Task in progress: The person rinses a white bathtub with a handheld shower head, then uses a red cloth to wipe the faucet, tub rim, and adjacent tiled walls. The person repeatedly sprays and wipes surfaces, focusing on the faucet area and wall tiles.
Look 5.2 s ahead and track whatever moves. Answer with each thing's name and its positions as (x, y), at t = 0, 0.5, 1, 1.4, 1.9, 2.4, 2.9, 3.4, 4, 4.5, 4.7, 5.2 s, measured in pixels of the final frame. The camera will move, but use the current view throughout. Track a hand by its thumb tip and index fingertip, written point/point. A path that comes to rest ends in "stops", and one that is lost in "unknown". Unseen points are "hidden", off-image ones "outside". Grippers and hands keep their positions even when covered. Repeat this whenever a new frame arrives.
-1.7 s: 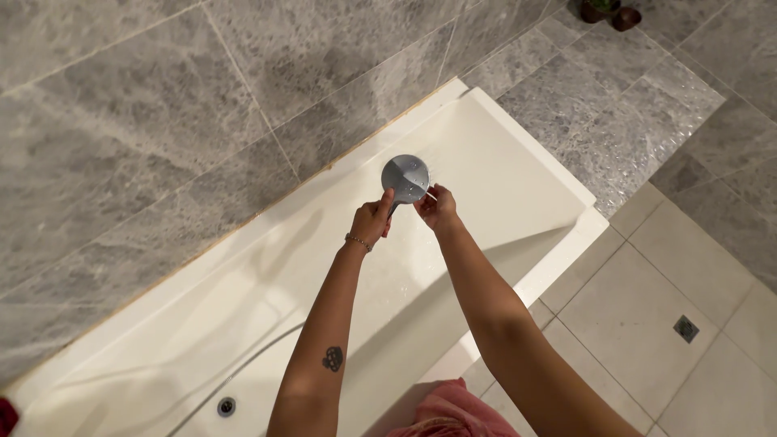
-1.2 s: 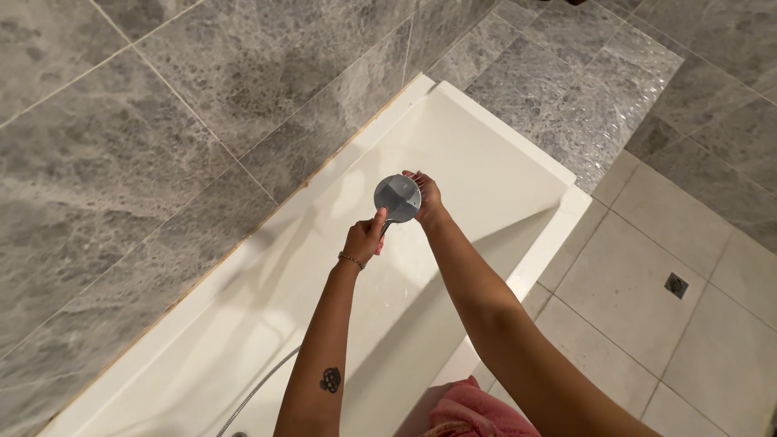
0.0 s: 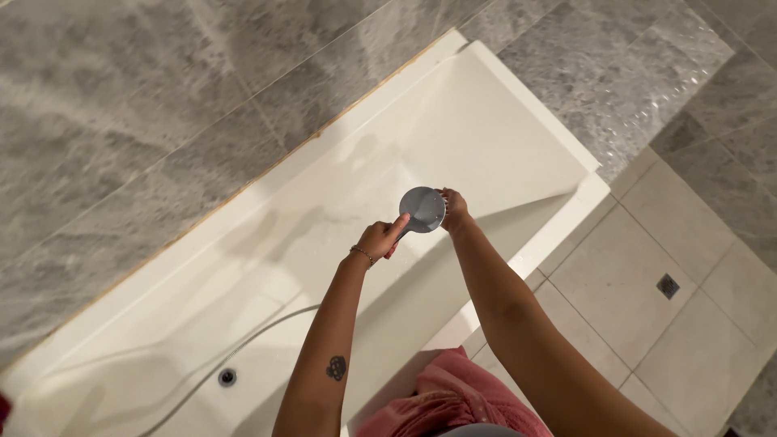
chrome handheld shower head: (420, 212) (381, 194) (329, 237) (260, 340) (289, 371) outside outside outside outside (129, 399) (117, 419) (201, 379)
left hand: (408, 214)/(389, 247) (376, 207)/(387, 228) (336, 288)/(350, 282) (304, 353)/(316, 342) (299, 383)/(312, 367) outside/(221, 417) outside/(186, 429) outside/(194, 430) (167, 434)/(170, 414) (167, 417)/(191, 398) (158, 435)/(185, 409) (215, 419)/(250, 407)
right hand: (445, 188)/(435, 189) (399, 181)/(390, 187) (324, 232)/(325, 219) (251, 340)/(242, 318) (278, 379)/(273, 359) outside/(207, 433) outside outside outside/(152, 433) (124, 367)/(135, 377) (132, 349)/(139, 355) (171, 339)/(163, 362)

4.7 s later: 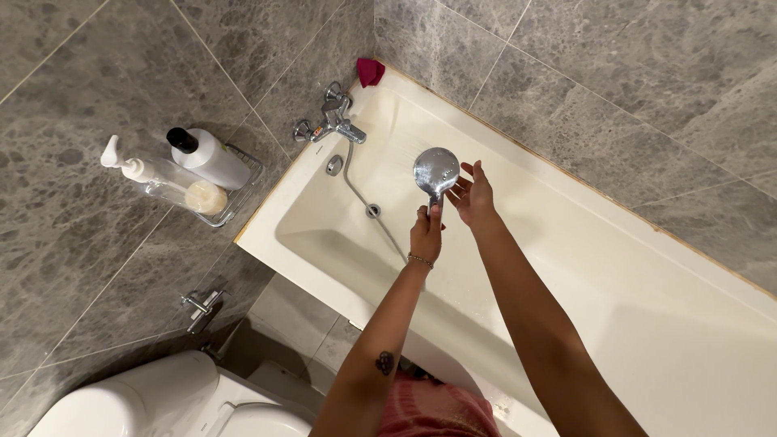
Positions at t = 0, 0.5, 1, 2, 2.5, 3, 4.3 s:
chrome handheld shower head: (436, 174) (484, 221) (523, 256) (716, 339) (698, 389) (695, 371) (644, 337)
left hand: (436, 206)/(437, 213) (463, 243)/(460, 263) (500, 258)/(474, 273) (674, 331)/(632, 338) (663, 369)/(622, 365) (657, 359)/(620, 363) (612, 335)/(589, 349)
right hand: (479, 163)/(461, 166) (482, 184)/(460, 184) (548, 267)/(533, 264) (632, 366)/(618, 356) (658, 374)/(648, 361) (649, 381)/(639, 367) (640, 314)/(624, 302)

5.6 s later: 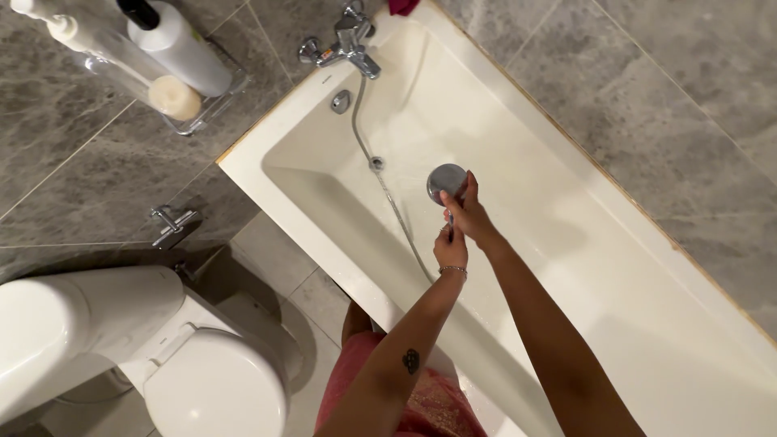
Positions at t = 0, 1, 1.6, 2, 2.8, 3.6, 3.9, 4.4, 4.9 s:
chrome handheld shower head: (448, 188) (369, 81) (370, 79) (395, 75) (392, 108) (397, 94) stops
red cloth: (402, 6) (402, 6) (402, 6) (402, 6) outside (423, 28) (408, 80) (419, 72) (402, 57)
left hand: (458, 220)/(461, 224) (341, 149)/(352, 146) (363, 95)/(375, 89) (395, 99)/(404, 109) (386, 127)/(397, 140) (392, 111)/(402, 125) (395, 106)/(404, 120) (398, 111)/(406, 131) (397, 112)/(406, 133)
right hand: (444, 191)/(470, 175) (359, 86)/(388, 68) (370, 82)/(389, 67) (412, 65)/(410, 73) (397, 14)/outside (431, 41)/(442, 35) (427, 94)/(421, 96) (419, 87)/(416, 81) (417, 83)/(409, 90)

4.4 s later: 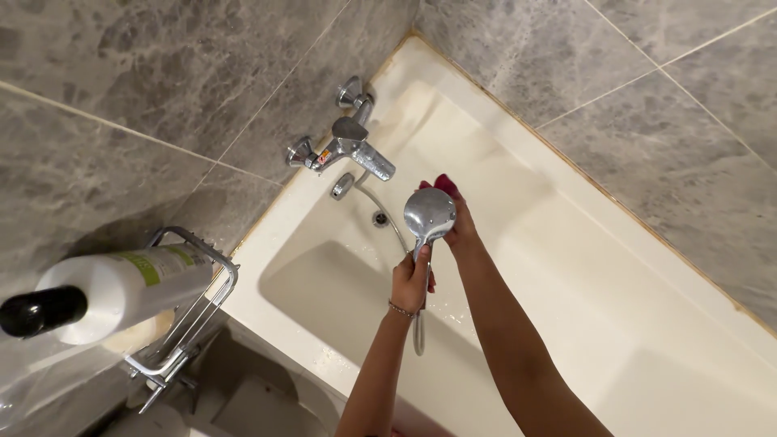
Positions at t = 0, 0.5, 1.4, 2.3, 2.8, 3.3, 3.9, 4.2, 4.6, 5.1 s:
chrome handheld shower head: (429, 217) (425, 215) (327, 169) (383, 76) (375, 80) stops
red cloth: (446, 187) (422, 180) (364, 162) (398, 190) (405, 198) (393, 191) (392, 189) (392, 190) (391, 210) (356, 222)
chrome faucet lever: (350, 129) (350, 129) (359, 132) (375, 144) (374, 130) (372, 115) (369, 115) (367, 116) (353, 127) (353, 127)
left hand: (424, 246)/(433, 261) (423, 245)/(432, 260) (347, 213)/(315, 193) (362, 107)/(352, 88) (381, 133)/(370, 119) (391, 137)/(385, 138) (384, 134)/(381, 134) (391, 139)/(385, 137) (388, 233)/(351, 215) (352, 246)/(332, 214)
right hand: (440, 191)/(435, 180) (434, 178)/(425, 187) (371, 165)/(366, 132) (411, 176)/(409, 181) (423, 192)/(413, 187) (411, 173)/(397, 170) (409, 169)/(397, 167) (398, 180)/(400, 168) (392, 189)/(401, 206) (369, 217)/(374, 199)

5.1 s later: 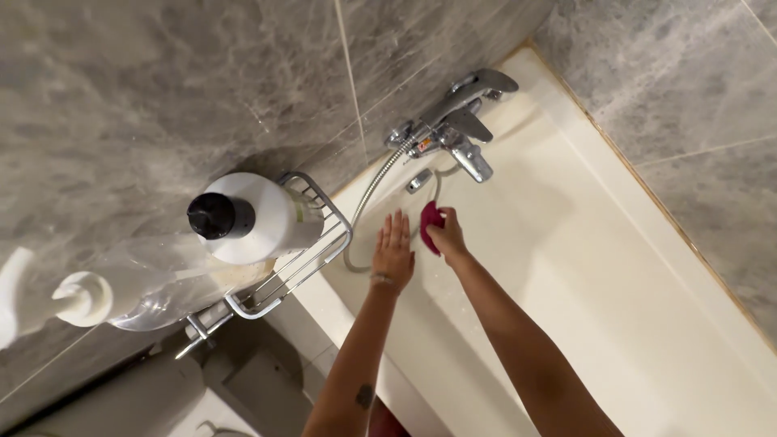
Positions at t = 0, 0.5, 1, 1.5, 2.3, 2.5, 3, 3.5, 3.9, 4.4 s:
red cloth: (431, 227) (413, 173) (417, 161) (388, 157) (389, 157) (390, 160) (424, 159) (360, 188) (385, 203) (346, 219)
left hand: (411, 250)/(400, 213) (387, 234)/(369, 197) (392, 232)/(375, 197) (399, 242)/(372, 192) (398, 241)/(374, 193) (393, 237)/(373, 193) (400, 240)/(377, 200) (353, 253)/(316, 234) (346, 261)/(305, 240) (340, 262)/(299, 239)
right hand: (430, 226)/(438, 209) (406, 170)/(403, 158) (410, 166)/(412, 152) (392, 176)/(394, 164) (393, 178)/(391, 166) (400, 175)/(393, 162) (412, 166)/(407, 151) (365, 207)/(351, 187) (381, 230)/(374, 209) (332, 223)/(329, 215)

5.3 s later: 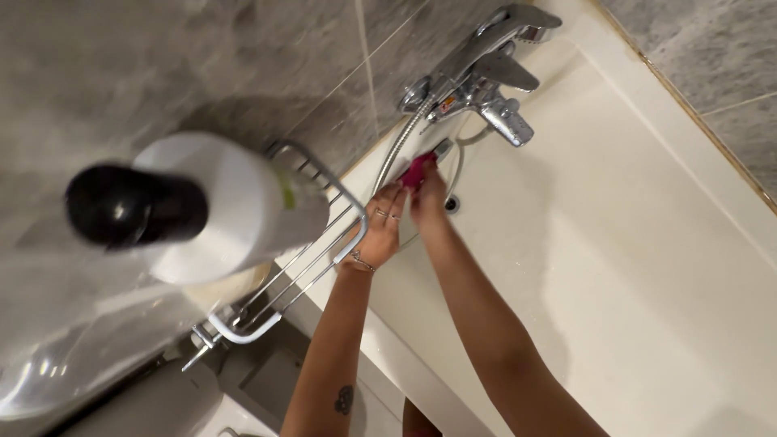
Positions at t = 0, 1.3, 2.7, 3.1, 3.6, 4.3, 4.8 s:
red cloth: (419, 171) (510, 152) (481, 85) (540, 119) (534, 91) (604, 102) (622, 128)
left hand: (387, 219)/(402, 191) (457, 181)/(462, 127) (455, 183)/(456, 122) (456, 187)/(452, 155) (461, 162)/(458, 149) (451, 156)/(452, 138) (444, 153)/(449, 133)
right hand: (418, 169)/(412, 168) (518, 136)/(504, 141) (481, 110)/(478, 88) (539, 115)/(541, 106) (514, 103)/(518, 81) (590, 125)/(604, 97) (606, 150)/(625, 121)

